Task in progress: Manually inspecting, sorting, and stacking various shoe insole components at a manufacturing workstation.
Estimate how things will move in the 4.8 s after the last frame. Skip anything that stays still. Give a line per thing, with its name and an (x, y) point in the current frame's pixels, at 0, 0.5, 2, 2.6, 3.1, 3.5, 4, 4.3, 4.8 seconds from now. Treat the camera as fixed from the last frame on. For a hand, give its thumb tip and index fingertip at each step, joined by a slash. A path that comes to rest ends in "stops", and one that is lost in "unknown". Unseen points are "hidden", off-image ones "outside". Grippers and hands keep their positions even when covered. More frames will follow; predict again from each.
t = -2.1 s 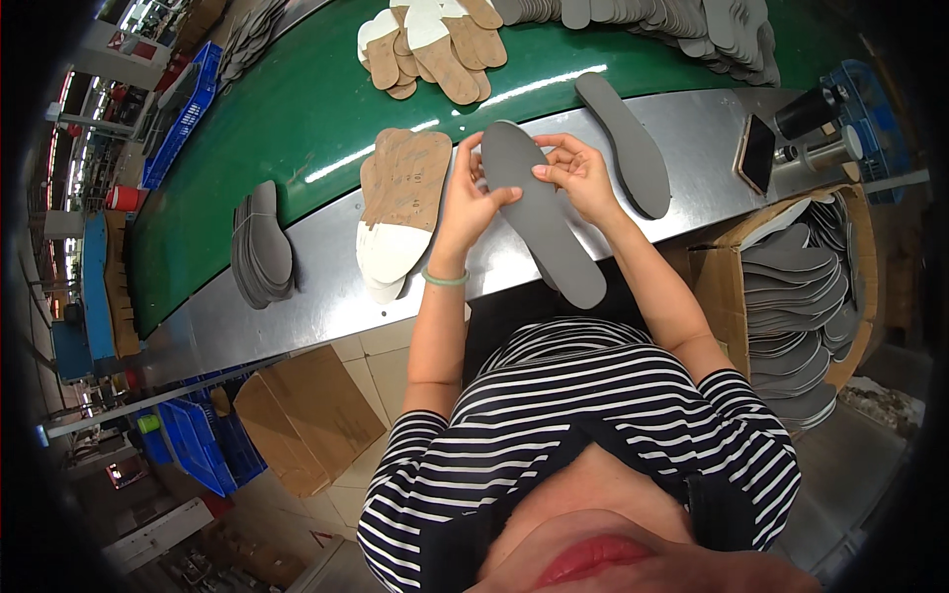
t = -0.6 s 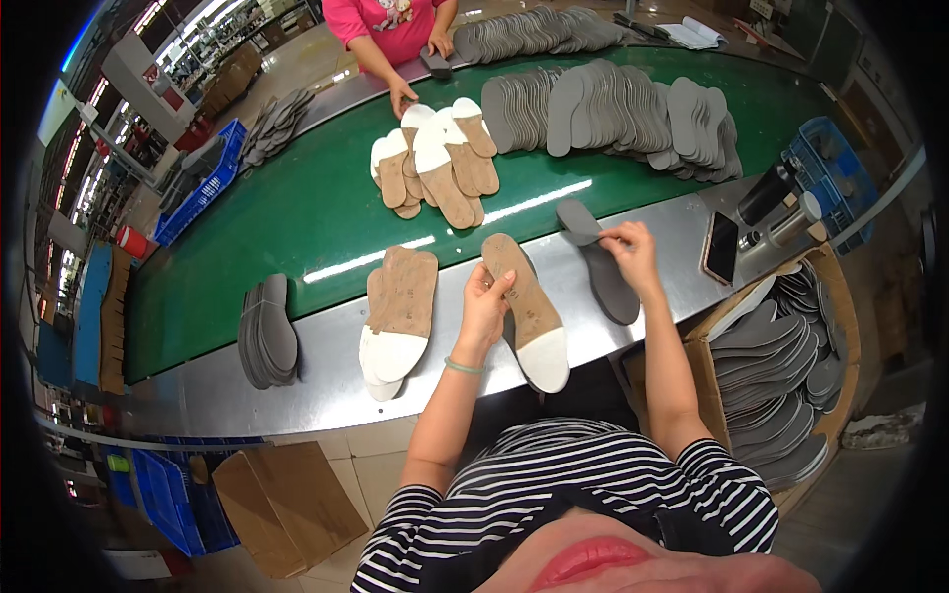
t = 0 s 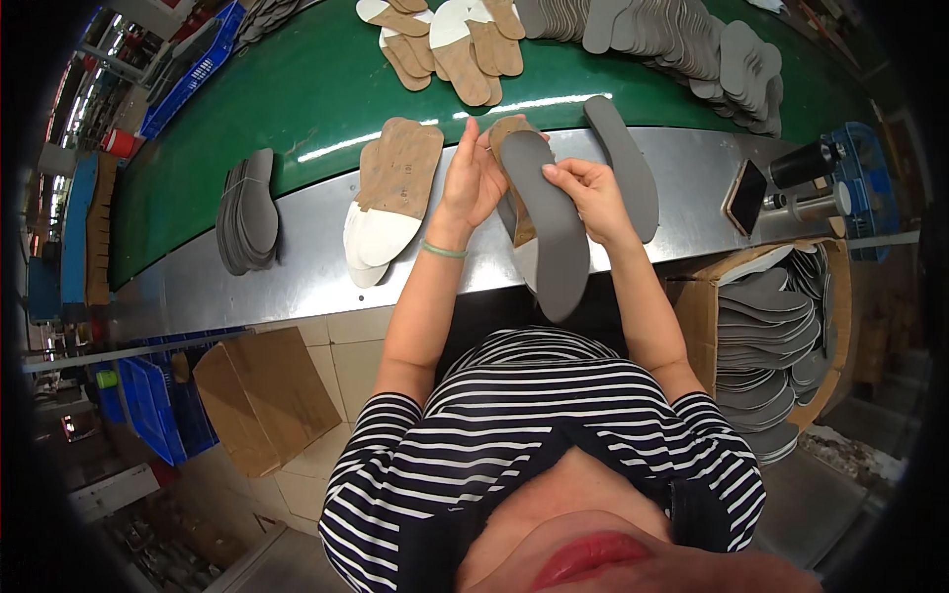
tan insole board with white toe: (517, 219) (514, 225) hidden hidden (535, 135) (544, 118) hidden hidden hidden
grey insole liner: (552, 222) (545, 210) (507, 198) (526, 228) (518, 214) (528, 212) (525, 220) (543, 189) (533, 185)
left hand: (470, 119)/(520, 118) (471, 119)/(536, 124) (445, 122)/(474, 110) (519, 198)/(529, 172) (503, 189)/(507, 160) (513, 194)/(508, 164) (508, 161)/(497, 132) (481, 130)/(480, 127) (437, 168)/(399, 142)
right hand: (545, 171)/(540, 179) (543, 159)/(533, 168) (532, 199)/(533, 197) (531, 193)/(539, 184) (549, 180)/(562, 141) (545, 168)/(559, 166) (534, 173)/(536, 149) (559, 142)/(556, 126) (616, 141)/(634, 123)

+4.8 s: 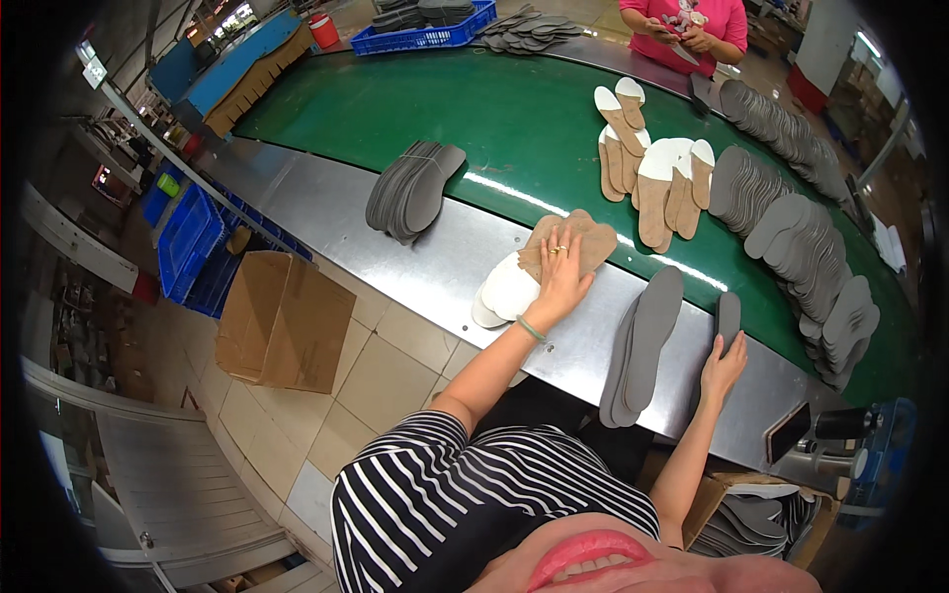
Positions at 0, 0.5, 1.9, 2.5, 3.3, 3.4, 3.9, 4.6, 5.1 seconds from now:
tan insole board with white toe: (537, 273) (610, 326) (633, 350) (635, 356) hidden hidden hidden hidden hidden
grey insole liner: (725, 326) (722, 339) (652, 350) (654, 349) (639, 344) (632, 340) (627, 333) (615, 336) (625, 347)
left hand: (590, 273)/(578, 233) (620, 286)/(616, 271) (644, 250)/(683, 278) (651, 260)/(686, 285) (644, 262)/(670, 279) (634, 254)/(660, 271) (625, 251)/(649, 258) (648, 279)/(638, 269) (622, 235)/(620, 222)
right hand: (723, 337)/(744, 330) (721, 345)/(730, 335) (673, 314)/(663, 317) (675, 317)/(664, 321) (652, 337)/(657, 329) (645, 353)/(653, 344) (642, 347)/(644, 343) (632, 353)/(630, 356) (652, 358)/(654, 360)

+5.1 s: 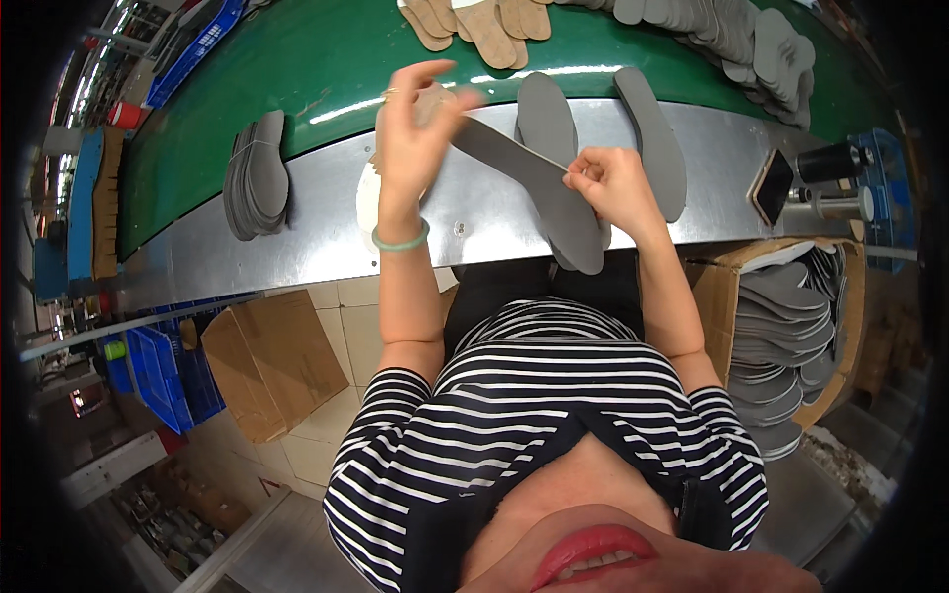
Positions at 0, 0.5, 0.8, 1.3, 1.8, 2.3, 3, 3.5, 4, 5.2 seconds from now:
tan insole board with white toe: hidden (584, 106) (599, 89) hidden hidden hidden hidden hidden hidden hidden
grey insole liner: (537, 181) (528, 165) (549, 163) (560, 164) (561, 145) (561, 153) stops
tan insole board with white toe: (407, 156) (407, 156) (407, 156) (407, 156) (407, 156) (407, 156) (442, 156) (497, 184) (501, 182) (515, 180)
grey insole liner: (655, 144) (655, 144) (655, 144) (655, 144) (655, 144) (655, 144) (655, 144) (655, 144) (650, 137) (656, 175)
left hand: (434, 76)/(435, 64) (530, 139)/(530, 129) (537, 140)/(538, 124) (540, 142)/(535, 136) (539, 124)/(532, 117) (451, 129)/(423, 103) (449, 109)/(395, 87) (491, 137)/(471, 124) (496, 133)/(473, 119) (488, 106)/(495, 91)
right hand: (571, 178)/(576, 179) (596, 181)/(598, 127) (585, 137)/(597, 134) (589, 126)/(604, 100) (640, 112)/(653, 98) (643, 123)/(653, 117) (650, 122)/(655, 125) (654, 124)/(662, 112) (663, 112)/(668, 114) (662, 166)/(663, 155)

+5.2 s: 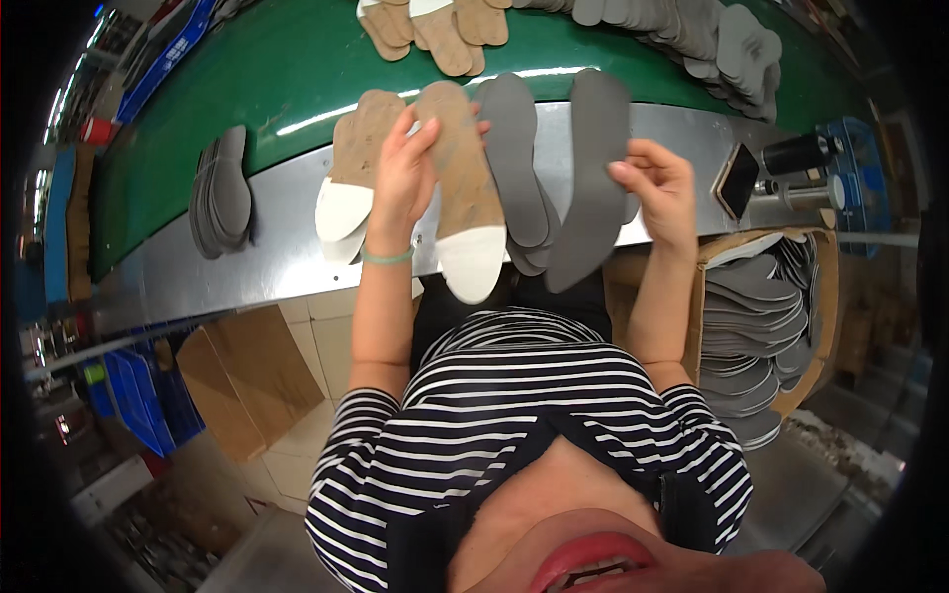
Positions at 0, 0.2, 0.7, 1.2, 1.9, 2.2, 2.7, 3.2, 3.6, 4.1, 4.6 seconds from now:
tan insole board with white toe: (466, 190) (479, 182) (484, 222) (481, 228) hidden hidden hidden hidden hidden hidden (504, 128)
grey insole liner: (595, 178) (524, 196) (500, 198) (491, 199) (469, 191) (466, 190) (461, 188) (461, 189) (460, 199) (460, 210) (470, 208)
left hand: (435, 117)/(443, 101) (449, 109)/(460, 93) (419, 107)/(497, 101) (422, 112)/(497, 104) (412, 106)/(446, 94) (408, 105)/(441, 92) (405, 103)/(437, 89) (403, 106)/(436, 91) (463, 139)/(436, 104) (364, 94)/(375, 104) (462, 172)/(467, 144)
right hand: (613, 166)/(614, 155) (539, 154)/(531, 161) (511, 147)/(504, 158) unknown

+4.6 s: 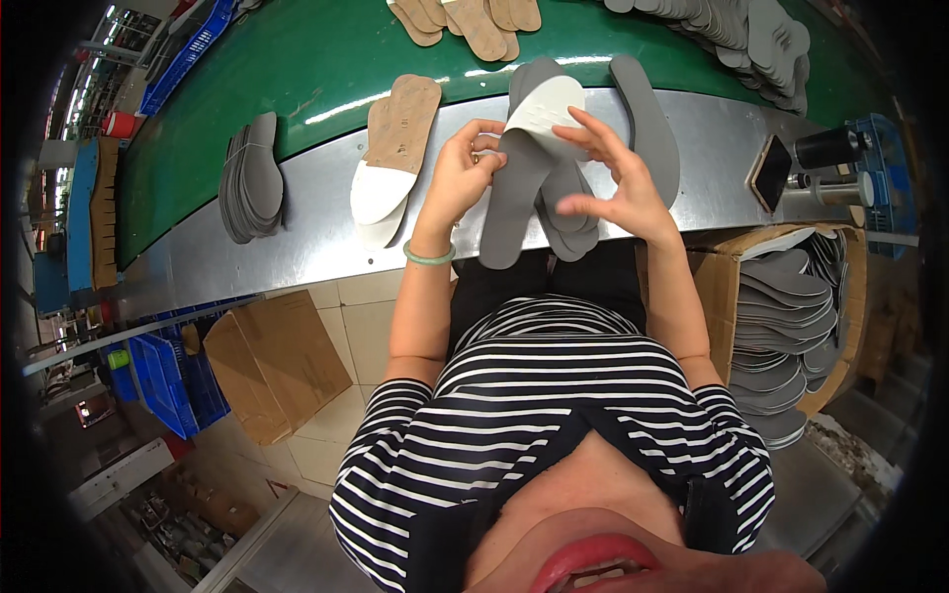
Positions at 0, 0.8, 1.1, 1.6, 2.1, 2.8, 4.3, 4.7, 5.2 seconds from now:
tan insole board with white toe: (546, 113) (542, 99) (557, 85) hidden hidden hidden hidden hidden hidden
grey insole liner: (516, 190) (539, 186) (547, 182) (533, 201) (541, 149) (529, 120) (567, 84) (523, 87) (700, 0)
stack of grey assembled insoles: (565, 190) (565, 190) (565, 190) (565, 190) (545, 162) (536, 115) (565, 81) (551, 80) (711, 1)
left hand: (502, 156)/(507, 128) (516, 150)/(508, 125) (521, 157)/(515, 131) (477, 101)/(489, 109) (533, 143)/(514, 133) (530, 133)/(519, 112) (492, 95)/(528, 86) (488, 101)/(521, 113) (530, 166)/(533, 153)
right hand: (558, 204)/(563, 125) (546, 143)/(564, 139) (558, 126)/(569, 119) (534, 143)/(527, 120) (549, 170)/(569, 132) (530, 160)/(546, 116) (557, 112)/(580, 92) (532, 145)/(552, 124) (700, 34)/(706, 49)

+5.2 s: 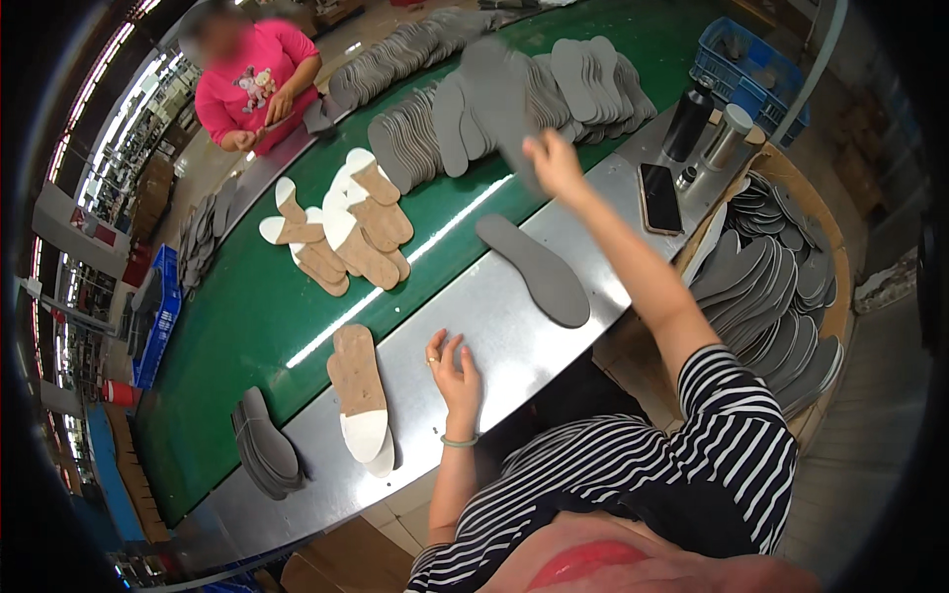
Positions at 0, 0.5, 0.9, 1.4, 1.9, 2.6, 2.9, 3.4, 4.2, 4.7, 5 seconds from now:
stack of grey assembled insoles: (504, 114) (570, 78) stops
tan insole board with white toe: (359, 393) (359, 393) (354, 372) (342, 363) (443, 362) (494, 312) (518, 297) (511, 302) (471, 378) stops
grey insole liner: (538, 270) (538, 270) (538, 270) (538, 270) (538, 270) (529, 266) (535, 254) (597, 235) (468, 361) stops
left hand: (465, 350)/(461, 339) (448, 344)/(439, 328) (376, 361)/(342, 362) (368, 355)/(319, 359) (419, 337)/(414, 335) (479, 275)/(477, 253) (512, 257)/(507, 239) (506, 267)/(498, 250) (389, 287)/(445, 268) (391, 292)/(449, 270) (398, 293)/(449, 272)
right hand: (521, 143)/(537, 149) (511, 246)/(516, 225) (512, 243)/(515, 225) (512, 243)/(519, 228) (512, 239)/(518, 229) (520, 231)/(520, 228) (527, 224)/(530, 224) (633, 201)/(600, 178) (465, 309)/(465, 317) stops

